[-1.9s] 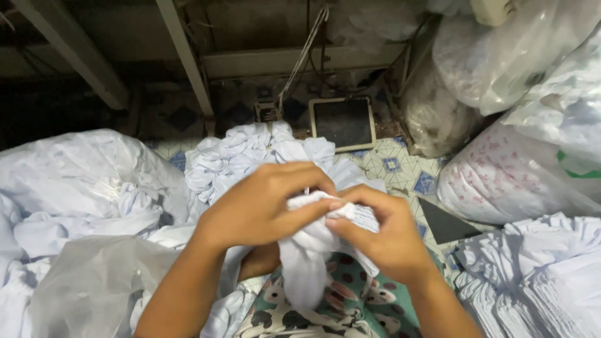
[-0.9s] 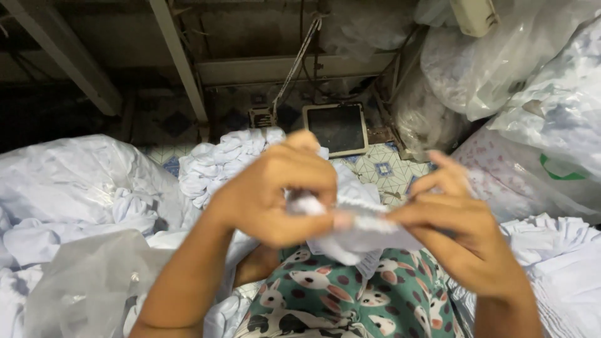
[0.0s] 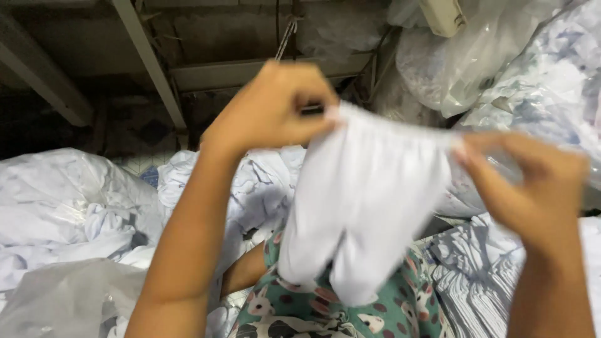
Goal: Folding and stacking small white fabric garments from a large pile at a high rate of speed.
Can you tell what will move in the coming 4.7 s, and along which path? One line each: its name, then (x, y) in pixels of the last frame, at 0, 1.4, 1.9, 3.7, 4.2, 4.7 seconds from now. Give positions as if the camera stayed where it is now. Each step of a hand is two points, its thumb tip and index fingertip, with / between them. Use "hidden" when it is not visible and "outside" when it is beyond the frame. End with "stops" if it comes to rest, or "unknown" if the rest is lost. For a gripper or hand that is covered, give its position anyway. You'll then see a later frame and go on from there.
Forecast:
small white shorts: (366, 197) (329, 195) (361, 157) hidden hidden hidden
stack of white shorts: hidden (327, 203) (357, 163) hidden hidden (540, 225)
left hand: (332, 123)/(329, 110) (327, 259)/(321, 208) (389, 121)/(396, 110) (270, 222)/(273, 210) (252, 217)/(242, 205) (240, 174)/(234, 167)
right hand: (461, 155)/(467, 138) (339, 244)/(332, 206) (391, 145)/(394, 139) unknown

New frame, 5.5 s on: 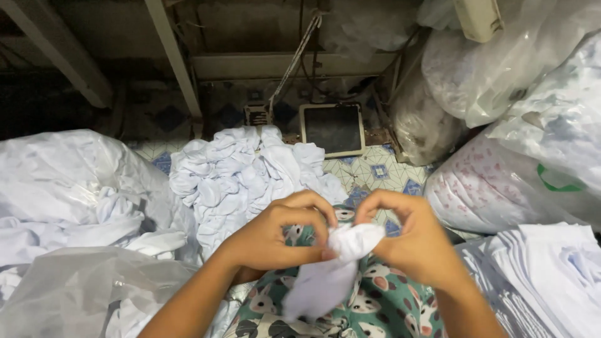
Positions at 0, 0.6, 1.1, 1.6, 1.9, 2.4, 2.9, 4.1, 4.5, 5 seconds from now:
small white shorts: (331, 268) (376, 271) (383, 274) (368, 251) (381, 261) (398, 261) (374, 187) (329, 260) stops
small white shorts: hidden hidden hidden hidden hidden hidden hidden (264, 231) (259, 218) (314, 232)
left hand: (325, 258)/(319, 242) (324, 247)/(312, 241) (334, 237)/(316, 241) (291, 241)/(271, 251) (323, 201)/(310, 200) (340, 211)/(345, 205) (324, 205)/(327, 200) (222, 228)/(218, 215) (208, 222)/(181, 184) (266, 228)/(286, 189)
right hand: (366, 243)/(359, 229) (427, 269)/(432, 262) (450, 286)/(441, 272) (472, 229)/(469, 220) (498, 303)/(493, 302) (495, 259)/(512, 236) (429, 238)/(426, 222) (285, 262)/(303, 212) (325, 214)/(325, 196) (376, 218)/(374, 195)

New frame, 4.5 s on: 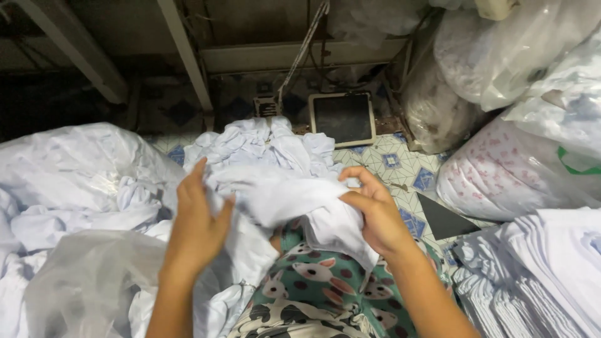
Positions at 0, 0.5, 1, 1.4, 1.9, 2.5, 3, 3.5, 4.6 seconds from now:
small white shorts: (277, 197) (333, 208) (309, 238) (353, 202) (376, 233) (402, 243) (425, 140) (351, 214) (353, 219)
left hand: (229, 200)/(204, 163) (286, 203)/(305, 165) (335, 170)/(350, 182) (306, 165)/(314, 177) (383, 244)/(394, 195) (326, 179)/(307, 191) (384, 73)/(388, 70) (311, 238)/(316, 233) (255, 246)/(241, 211)
right hand: (341, 195)/(342, 178) (395, 195)/(393, 173) (357, 239)/(357, 218) (384, 223)/(386, 205) (429, 224)/(430, 214) (569, 300)/(566, 277) (516, 113)/(523, 97) (379, 261)/(376, 246) (294, 255)/(291, 248)

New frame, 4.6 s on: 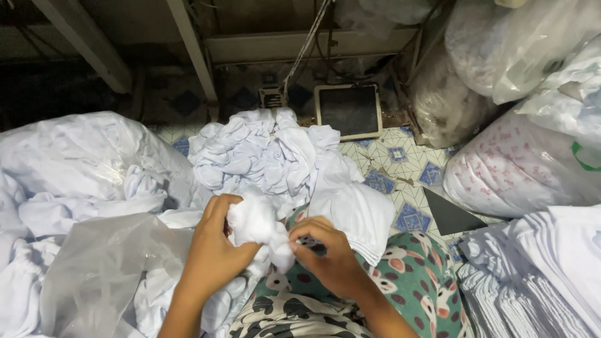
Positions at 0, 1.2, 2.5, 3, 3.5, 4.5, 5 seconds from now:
small white shorts: (258, 230) (335, 246) (421, 250) (403, 138) (354, 212) (374, 208) (374, 208)
small white shorts: hidden hidden hidden hidden hidden (286, 215) (383, 231)
left hand: (256, 242)/(241, 206) (335, 234)/(347, 182) (348, 172)/(328, 156) (353, 142)/(349, 141) (314, 231)/(320, 227) (264, 183)/(283, 183) (296, 200)/(311, 202)
right hand: (295, 251)/(292, 244) (364, 243)/(371, 200) (599, 305)/outside (454, 202)/(454, 198) (391, 259)/(384, 250) (317, 253)/(313, 221) (418, 215)/(381, 193)

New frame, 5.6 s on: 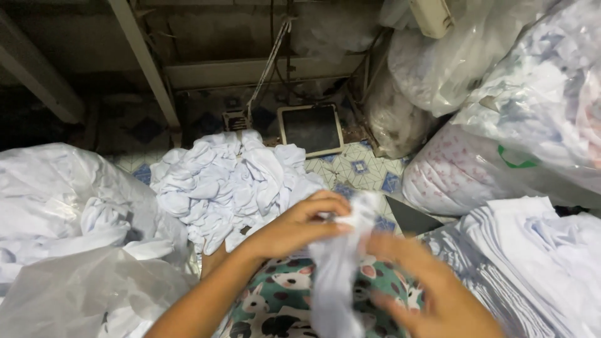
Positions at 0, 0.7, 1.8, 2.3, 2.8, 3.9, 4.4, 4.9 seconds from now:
small white shorts: (340, 258) (368, 254) (319, 224) (327, 214) stops
small white shorts: hidden hidden hidden hidden (199, 197) (292, 302) (327, 275) (385, 283)
left hand: (341, 226)/(347, 222) (304, 202)/(288, 206) (285, 255)/(287, 251) (227, 201)/(200, 185) (206, 198)/(184, 192) (276, 277)/(286, 229) (271, 265)/(269, 253) (254, 246)/(270, 245)
right hand: (379, 300)/(368, 248) (496, 303)/(514, 306) (356, 264)/(350, 261) unknown

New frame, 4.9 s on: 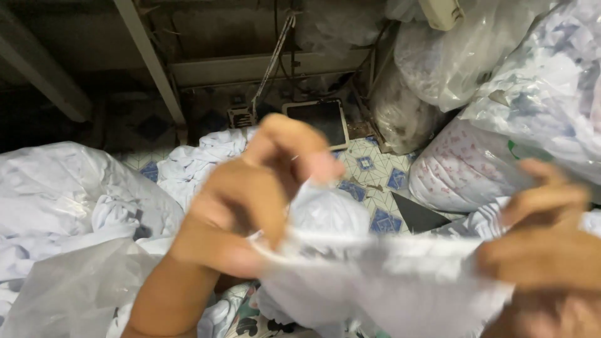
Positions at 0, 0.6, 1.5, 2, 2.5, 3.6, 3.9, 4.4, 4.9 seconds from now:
small white shorts: (385, 282) (375, 122) (328, 215) hidden hidden hidden hidden hidden hidden
small white shorts: (314, 308) (314, 308) (323, 304) (383, 262) (388, 185) (332, 214) (332, 214) (332, 214) hidden
small white shorts: hidden hidden hidden hidden hidden hidden (249, 186) (250, 215) (364, 249)
left hand: (256, 243)/(271, 242) (328, 116)/(331, 109) (332, 269)/(333, 249) (373, 239)/(357, 237) (353, 110)/(346, 102) (272, 192)/(257, 168) (254, 190)/(244, 182) (255, 220)/(236, 169) (315, 209)/(297, 211)
right hand: (530, 285)/(502, 267) (427, 152)/(434, 142) (360, 298)/(357, 294) (455, 288)/(458, 281) (477, 122)/(488, 119) (386, 252)/(377, 243) (395, 245)/(386, 238) (267, 260)/(264, 223) (453, 251)/(452, 242)

